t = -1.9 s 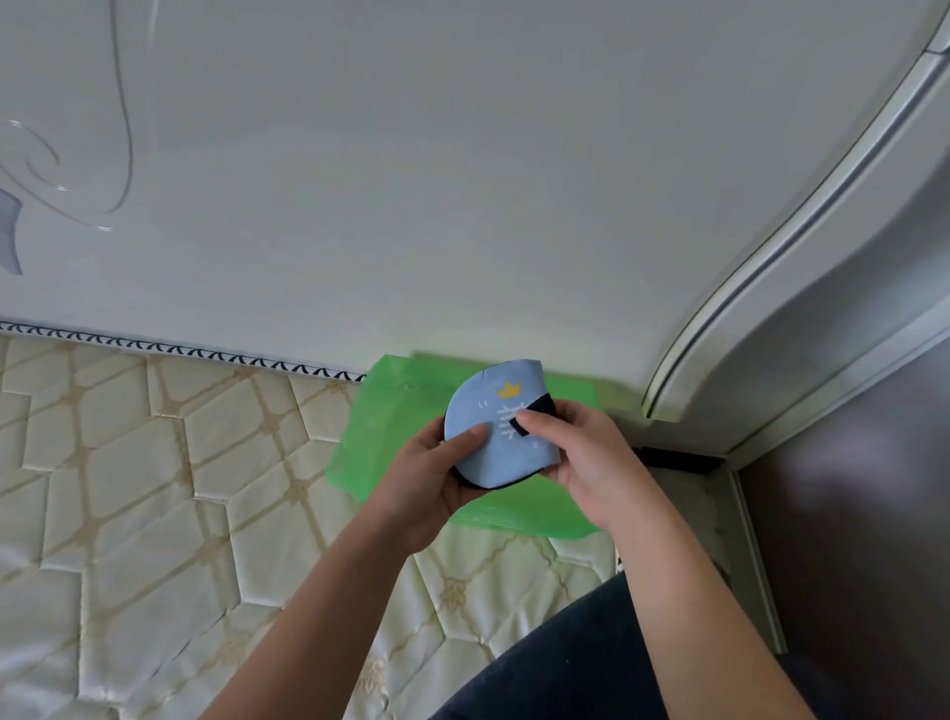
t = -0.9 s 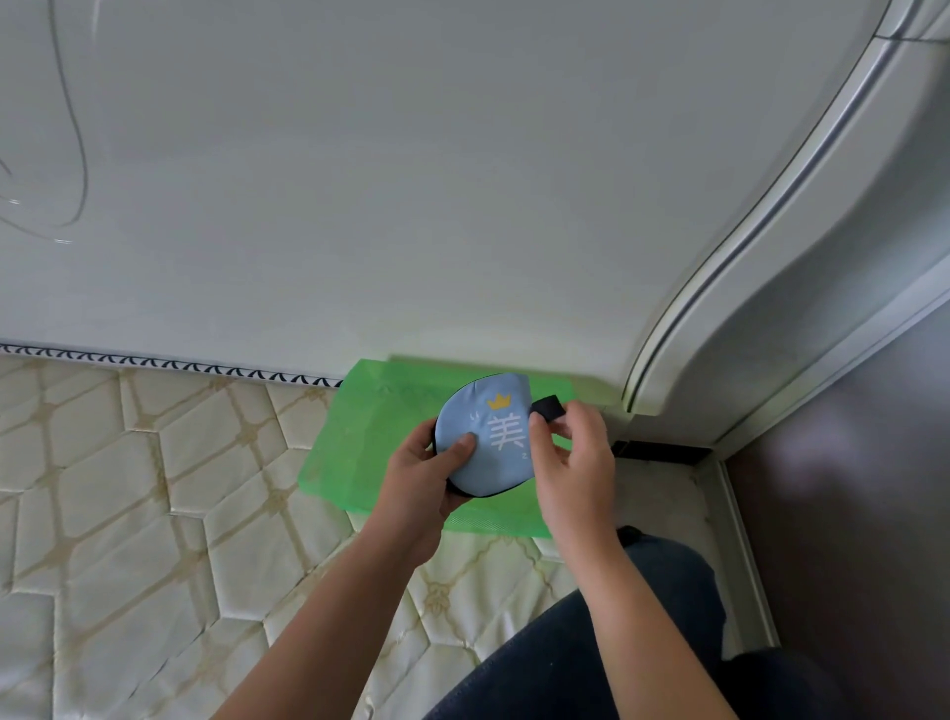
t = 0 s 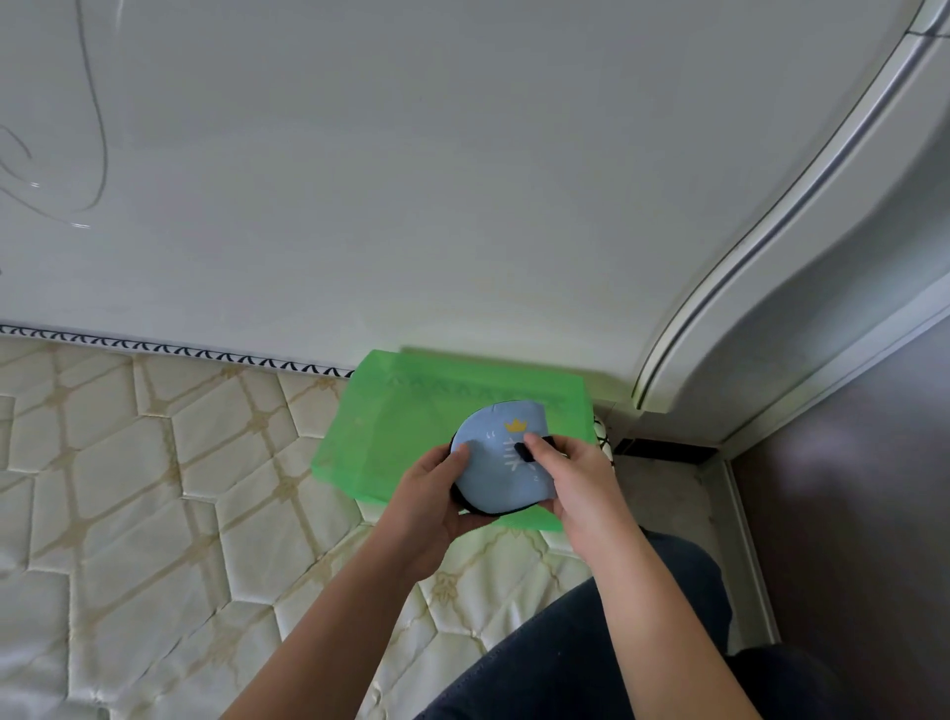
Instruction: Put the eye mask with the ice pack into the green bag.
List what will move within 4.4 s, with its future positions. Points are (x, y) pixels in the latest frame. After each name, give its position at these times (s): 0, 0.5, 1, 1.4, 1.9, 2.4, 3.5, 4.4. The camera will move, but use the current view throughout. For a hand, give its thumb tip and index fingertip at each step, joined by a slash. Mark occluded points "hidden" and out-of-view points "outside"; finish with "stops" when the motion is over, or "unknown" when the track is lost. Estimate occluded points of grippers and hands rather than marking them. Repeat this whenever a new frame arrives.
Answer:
folded blue eye mask: (502, 457) (515, 469) (461, 451) (417, 442) (418, 418) stops
translucent green plastic bag with lid: (457, 438) (457, 438) (465, 426) (465, 404) (451, 384) (443, 372) (445, 405) (460, 439)
left hand: (471, 447)/(487, 446) (454, 490)/(472, 499) (391, 366)/(414, 376) (379, 312)/(386, 317) (374, 270)/(393, 280) (374, 273)/(389, 275) (362, 315)/(375, 313) (326, 420)/(331, 434)
right hand: (521, 433)/(514, 444) (535, 440)/(528, 448) (483, 412)/(479, 421) (437, 415)/(433, 423) (425, 412)/(432, 417) (420, 404)/(424, 408) (530, 405)/(522, 402) (574, 444)/(561, 451)

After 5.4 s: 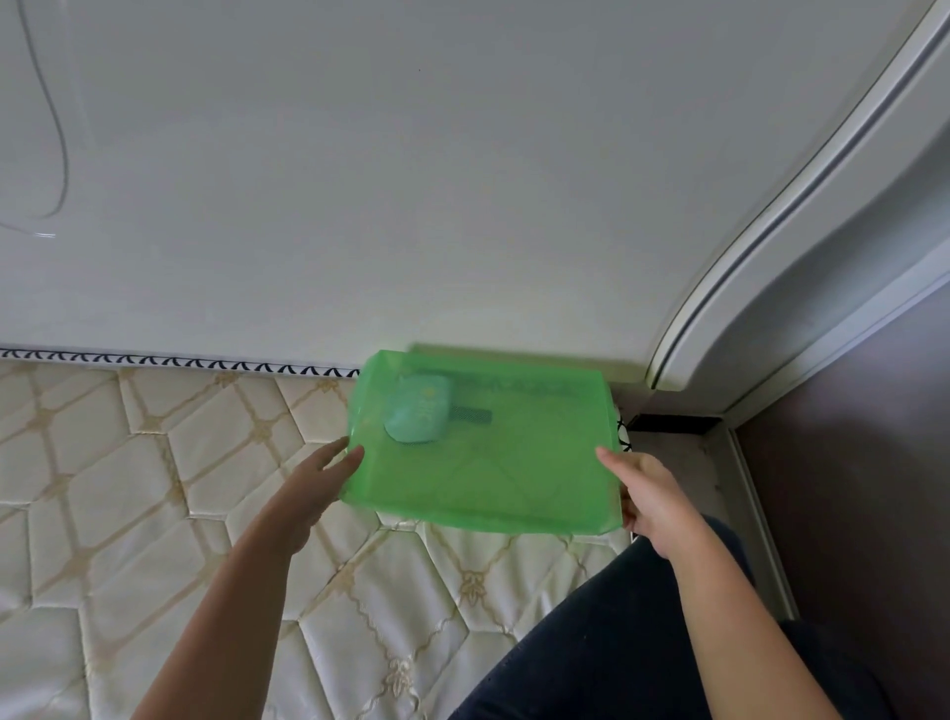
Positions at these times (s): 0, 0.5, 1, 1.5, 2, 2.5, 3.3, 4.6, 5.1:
left hand: (364, 444)/(355, 432) (374, 410)/(378, 408) (374, 434)/(375, 437) (379, 460)/(387, 468) (387, 479)/(380, 469) (387, 484)/(378, 467) (384, 426)/(365, 399) (389, 387)/(381, 377) (381, 433)/(376, 419)
right hand: (594, 447)/(600, 460) (599, 425)/(598, 432) (606, 431)/(604, 434) (594, 464)/(605, 479) (599, 485)/(600, 486) (601, 475)/(603, 462) (605, 404)/(610, 391) (587, 431)/(598, 408) (590, 447)/(605, 441)

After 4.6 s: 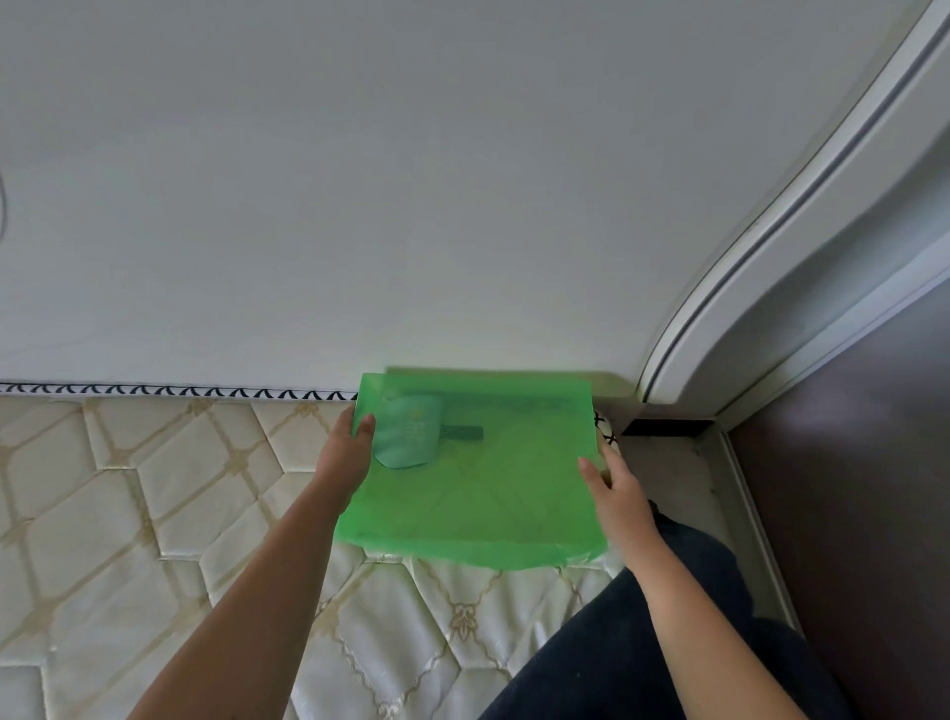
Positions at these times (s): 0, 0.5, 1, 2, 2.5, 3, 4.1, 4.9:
translucent green plastic bag with lid: (473, 468) (475, 471) (479, 475) (486, 459) (498, 460) stops
left hand: (369, 413)/(361, 401) (361, 463)/(357, 446) (412, 529)/(373, 462) (405, 544)/(371, 468) (407, 540)/(391, 471) (409, 543)/(388, 470) (442, 539)/(390, 460) (476, 548)/(424, 445)
right hand: (577, 454)/(588, 428) (580, 470)/(596, 460) (542, 531)/(579, 454) (559, 538)/(600, 460) (572, 535)/(611, 458) (571, 542)/(607, 461) (566, 541)/(610, 463) (543, 500)/(575, 447)

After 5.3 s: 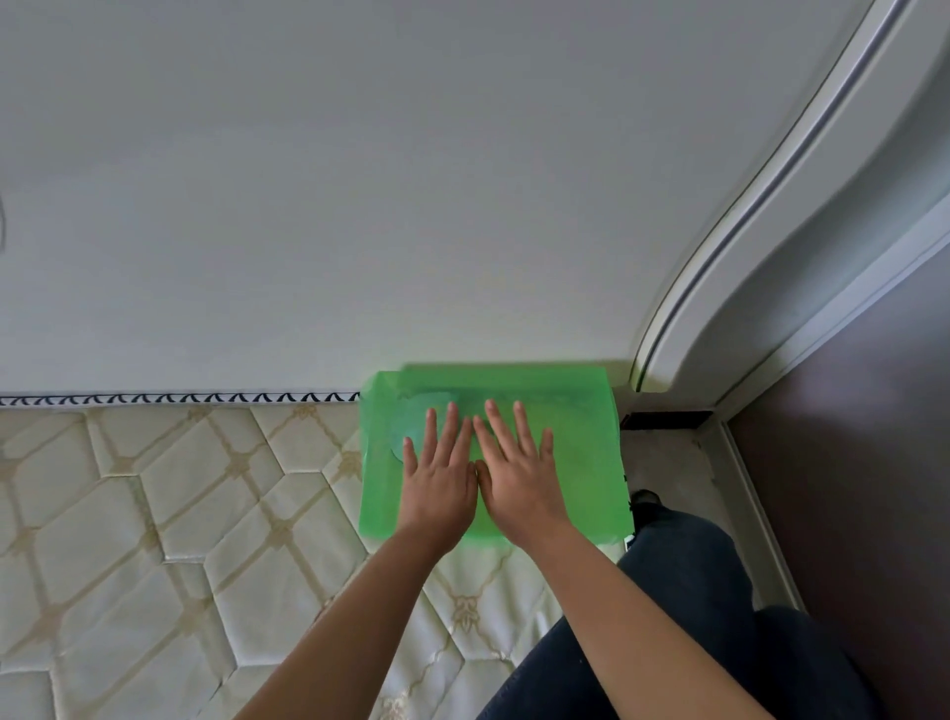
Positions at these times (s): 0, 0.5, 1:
left hand: (473, 458)/(467, 411) (433, 461)/(409, 416) (447, 464)/(433, 420)
right hand: (477, 458)/(477, 414) (569, 447)/(594, 401) (532, 464)/(545, 417)

